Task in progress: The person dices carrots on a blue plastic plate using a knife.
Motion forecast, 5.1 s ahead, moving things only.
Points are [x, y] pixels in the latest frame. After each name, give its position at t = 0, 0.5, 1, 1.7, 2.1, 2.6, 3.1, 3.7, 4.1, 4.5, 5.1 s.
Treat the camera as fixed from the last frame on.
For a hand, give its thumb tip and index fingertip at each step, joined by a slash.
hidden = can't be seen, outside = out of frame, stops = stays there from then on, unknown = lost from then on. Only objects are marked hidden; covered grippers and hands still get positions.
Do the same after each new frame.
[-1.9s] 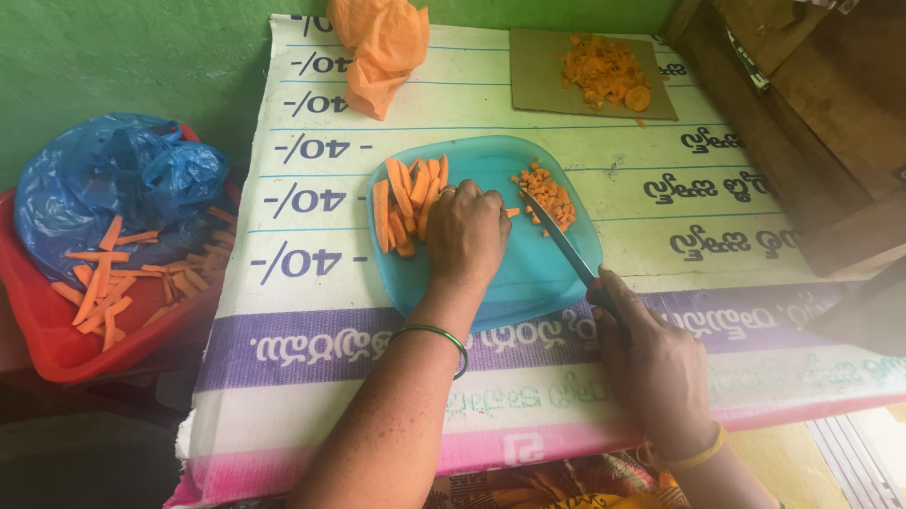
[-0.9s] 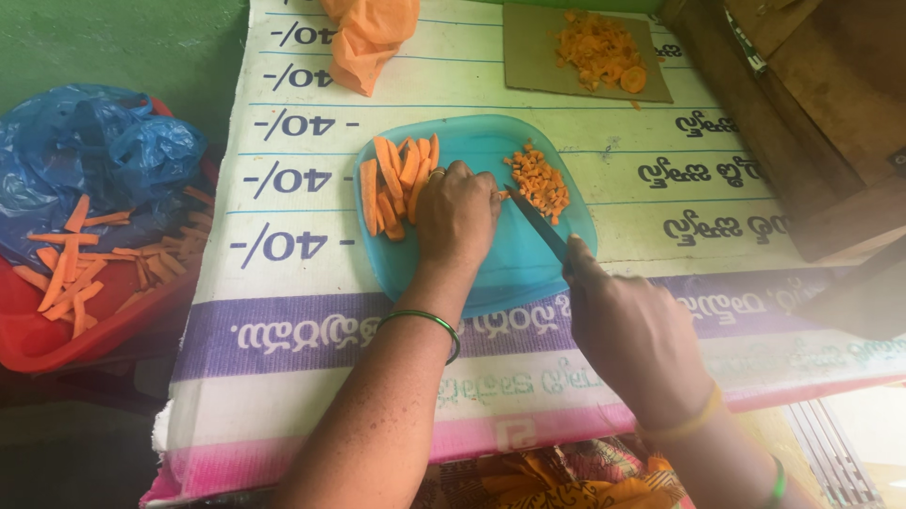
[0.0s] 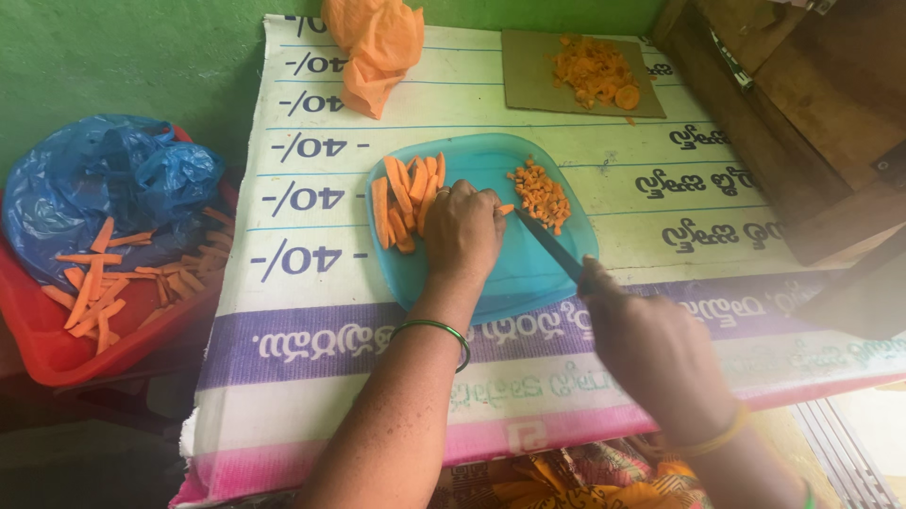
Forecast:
kitchen knife: [562, 256] [552, 250] [541, 255] [561, 273] [576, 261] [578, 255] [582, 256] [576, 266] [563, 260] [546, 250] [553, 262]
thin carrot stick: [505, 209] [501, 211] [499, 212] [502, 211] [503, 207] [504, 216] [506, 228] [513, 223] [512, 222] stops
left hand: [494, 211]/[490, 208] [495, 214]/[488, 209] [495, 214]/[489, 209] [497, 216]/[486, 210] [491, 208]/[483, 215] [501, 222]/[483, 212] [500, 232]/[495, 222] [507, 225]/[502, 223] [505, 219]/[501, 221] stops
right hand: [595, 298]/[583, 263] [585, 295]/[576, 260] [567, 304]/[567, 265] [595, 328]/[592, 285] [612, 310]/[609, 273] [616, 310]/[611, 271] [619, 314]/[616, 272] [612, 320]/[608, 280] [594, 311]/[589, 268] [582, 301]/[573, 259] [599, 331]/[584, 268]

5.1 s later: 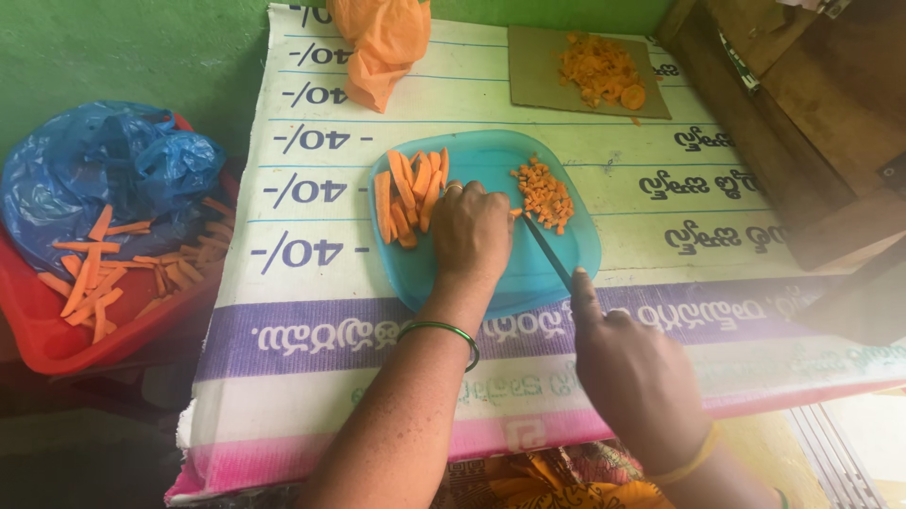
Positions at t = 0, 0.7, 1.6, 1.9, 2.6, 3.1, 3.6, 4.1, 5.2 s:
kitchen knife: [555, 260] [558, 260] [550, 264] [551, 271] [558, 257] [542, 256] [541, 262] [572, 271] [539, 263]
right hand: [600, 331]/[586, 268] [586, 312]/[584, 270] [590, 328]/[581, 265] [598, 346]/[582, 279] [589, 314]/[588, 264] [580, 315]/[573, 253] [582, 332]/[577, 272] [607, 317]/[598, 287] [583, 331]/[566, 267]

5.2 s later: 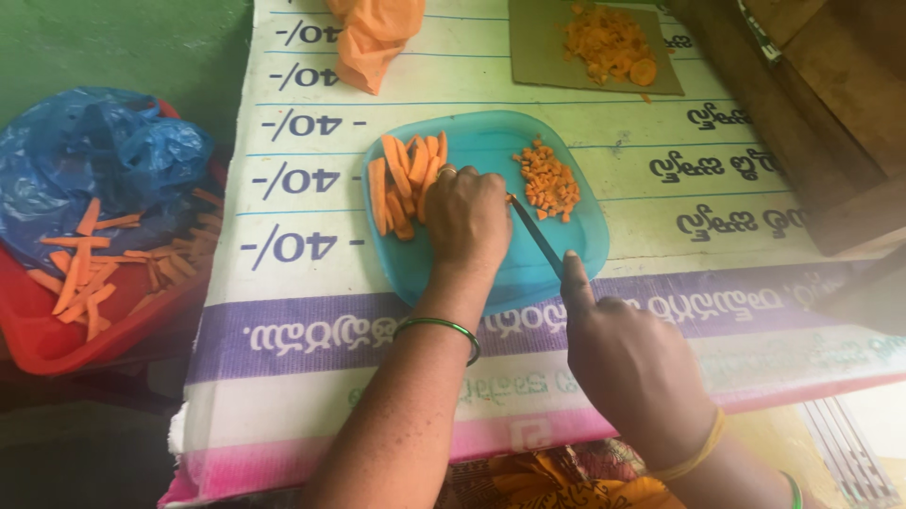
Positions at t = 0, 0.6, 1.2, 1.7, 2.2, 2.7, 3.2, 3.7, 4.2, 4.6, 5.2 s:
kitchen knife: [545, 247] [572, 253] [557, 239] [538, 237] [569, 242] [558, 244] [553, 245] [537, 239] [577, 253] [560, 240] [552, 241]
right hand: [592, 321]/[574, 252] [611, 313]/[608, 268] [594, 301]/[588, 249] [578, 304]/[571, 244] [603, 298]/[590, 274] [593, 317]/[594, 262] [587, 308]/[587, 257] [576, 308]/[570, 240] [613, 307]/[606, 276] [588, 298]/[594, 247] [587, 302]/[583, 249]

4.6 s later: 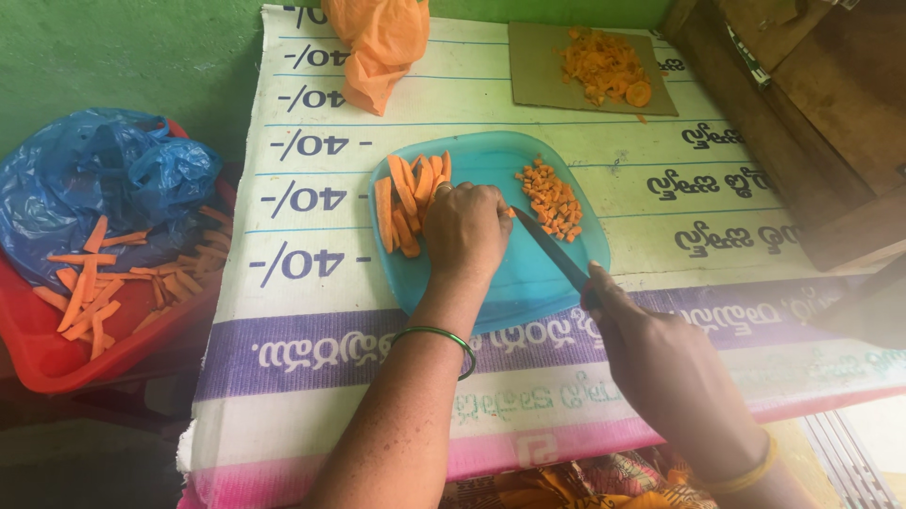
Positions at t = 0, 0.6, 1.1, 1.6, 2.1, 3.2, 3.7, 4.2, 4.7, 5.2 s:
kitchen knife: [561, 259] [553, 259] [555, 261] [545, 256] [540, 263] [579, 256] [556, 265] [545, 260] [547, 277] [593, 250]
right hand: [589, 315]/[593, 265] [588, 319]/[582, 268] [585, 318]/[586, 266] [582, 306]/[569, 263] [587, 340]/[570, 270] [605, 313]/[607, 273] [593, 323]/[592, 275] [587, 328]/[577, 273] [593, 360]/[581, 292] [621, 304]/[619, 267]

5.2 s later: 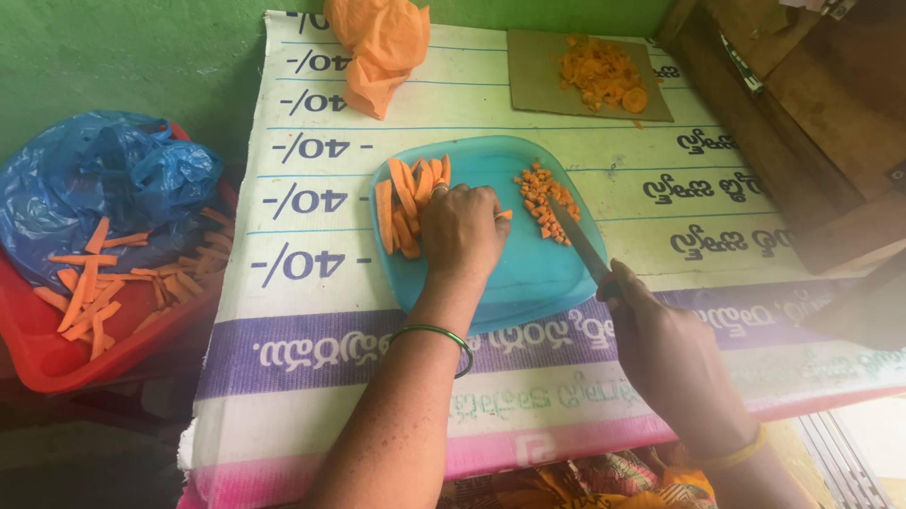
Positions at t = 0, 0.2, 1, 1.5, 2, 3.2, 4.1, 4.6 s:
kitchen knife: [585, 249] [565, 253] [546, 262] [540, 261] [537, 262] [547, 259] [535, 266] [561, 272]
right hand: [612, 301]/[610, 265] [596, 308]/[593, 267] [577, 320]/[574, 274] [574, 322]/[568, 275] [583, 333]/[566, 270] [580, 318]/[576, 274] [578, 342]/[564, 275] [596, 326]/[591, 279]

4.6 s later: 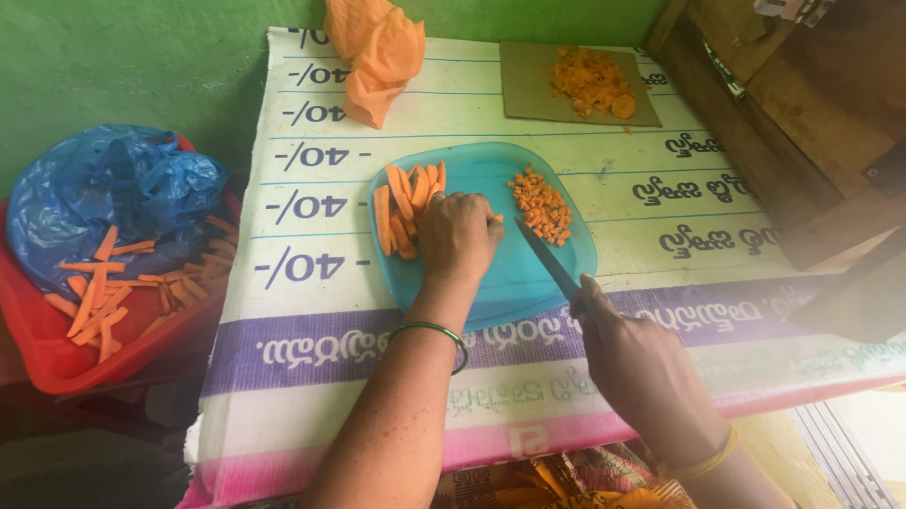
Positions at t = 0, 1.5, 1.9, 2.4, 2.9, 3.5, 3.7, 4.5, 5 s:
kitchen knife: [555, 269] [559, 268] [540, 263] [525, 258] [520, 259] [534, 264] [530, 258] [521, 267] [553, 284]
right hand: [589, 319]/[584, 275] [593, 320]/[587, 286] [572, 317]/[567, 267] [566, 309]/[553, 269] [562, 327]/[551, 267] [567, 323]/[566, 271] [561, 318]/[563, 270] [568, 337]/[554, 274] [609, 352]/[590, 306]

